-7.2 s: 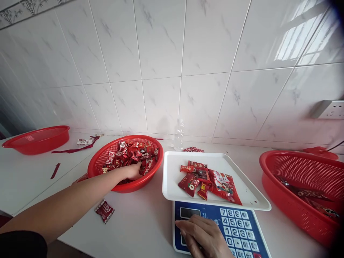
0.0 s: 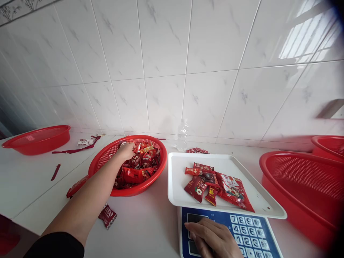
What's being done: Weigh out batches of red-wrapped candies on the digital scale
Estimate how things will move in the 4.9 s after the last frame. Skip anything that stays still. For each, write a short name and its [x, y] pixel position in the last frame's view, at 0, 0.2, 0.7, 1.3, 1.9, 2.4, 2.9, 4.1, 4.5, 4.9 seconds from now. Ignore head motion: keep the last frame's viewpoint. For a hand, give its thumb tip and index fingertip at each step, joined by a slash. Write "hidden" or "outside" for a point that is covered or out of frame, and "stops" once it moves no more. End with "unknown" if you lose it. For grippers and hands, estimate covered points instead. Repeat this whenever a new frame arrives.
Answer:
large illustrated red packet with a dark candy: [231, 189] [231, 189] [231, 189] [230, 187] [252, 168] [319, 190] outside stops
small dark red and yellow candy: [212, 195] [212, 195] [212, 195] [229, 192] [243, 190] [257, 202] [239, 187] hidden hidden hidden
pair of dark red candy packets: [197, 185] [197, 185] [197, 185] [197, 185] [197, 185] [197, 185] [197, 185] [205, 180] [292, 166] hidden
small bright red and gold candy: [192, 172] [192, 172] [192, 172] [192, 172] [192, 172] [192, 172] [192, 172] [198, 171] [216, 180] [216, 180]
left hand: [134, 153]/[135, 149] [139, 139]/[140, 135] [167, 193]/[170, 183] [166, 189]/[169, 184] [164, 189]/[167, 184] stops

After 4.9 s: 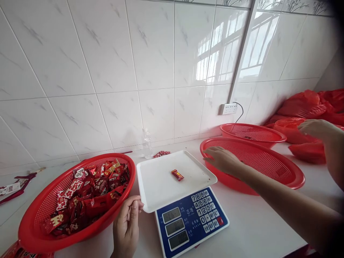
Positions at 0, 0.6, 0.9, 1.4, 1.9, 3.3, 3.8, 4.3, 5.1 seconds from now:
red candy with white label: hidden hidden hidden hidden hidden hidden [100, 176] [112, 171] [152, 174]
left hand: [135, 203]/[139, 200] [134, 201]/[139, 199] [139, 199]/[137, 190] [139, 194]/[141, 181] unknown
right hand: [202, 159]/[201, 156] [199, 161]/[191, 160] [213, 172]/[209, 164] [218, 194]/[219, 180] [220, 206]/[225, 188] unknown

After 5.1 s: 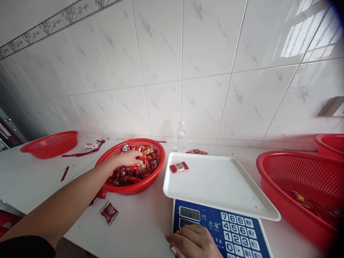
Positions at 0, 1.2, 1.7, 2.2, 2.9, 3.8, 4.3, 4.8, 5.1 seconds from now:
red candy with white label: [179, 167] [179, 167] [179, 167] [179, 167] [179, 167] hidden hidden [203, 172] [202, 172]
red candy with white oval logo: hidden hidden hidden hidden hidden [235, 165] [236, 164] [214, 170] [213, 171]
red candy with pale gold character: hidden hidden hidden hidden hidden [194, 184] [229, 188] [209, 187] [209, 187]
left hand: [143, 164]/[139, 162] [144, 173]/[140, 174] [139, 176]/[145, 166] [141, 178]/[146, 164] [140, 161]/[135, 158] [205, 181]/[198, 165] [253, 187]/[238, 163] [212, 166]/[211, 162] [152, 163]/[149, 164]

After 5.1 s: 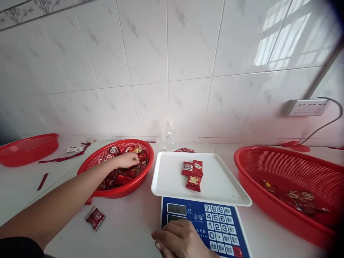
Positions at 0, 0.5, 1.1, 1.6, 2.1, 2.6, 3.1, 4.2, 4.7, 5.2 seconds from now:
large red packet with gold lettering: hidden hidden [125, 174] [120, 176] [118, 173] [131, 160] [169, 197] [171, 175] [185, 172] [176, 169]
left hand: [141, 164]/[137, 165] [131, 180]/[132, 178] [129, 174]/[128, 169] [121, 173]/[121, 172] [117, 168]/[121, 166] [128, 154]/[131, 148] [163, 178]/[166, 178] [167, 162]/[169, 171] [200, 182]/[192, 163] [214, 184]/[206, 172]
right hand: [158, 241]/[150, 239] [158, 238]/[150, 235] [157, 240]/[150, 238] [158, 240]/[151, 237] [158, 238]/[149, 236] [163, 231]/[154, 221] [176, 211]/[171, 200] [171, 223]/[167, 228] [165, 235]/[156, 230] [164, 242]/[154, 234]

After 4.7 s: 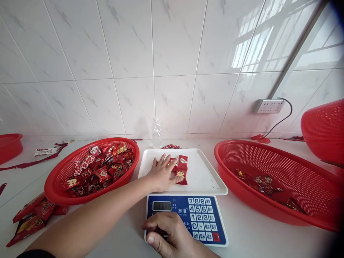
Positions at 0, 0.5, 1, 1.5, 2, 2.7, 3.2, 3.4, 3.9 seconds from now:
large red packet with gold lettering: [170, 169] [161, 167] [161, 170] stops
small dark red patterned candy: hidden hidden hidden hidden [130, 156] [153, 163] [174, 170] stops
left hand: [184, 178]/[177, 159] [197, 179]/[190, 167] [122, 152]/[124, 154] [112, 165]/[117, 162] [128, 155]/[133, 151] [196, 186]/[192, 168] [141, 148]/[142, 150] [115, 180]/[114, 178] [112, 189]/[119, 176]
right hand: [147, 239]/[139, 233] [146, 247]/[137, 238] [143, 252]/[135, 246] [141, 245]/[138, 239] [141, 247]/[136, 239] [144, 254]/[135, 239] [141, 254]/[135, 241] [139, 255]/[134, 242] [139, 252]/[135, 240]

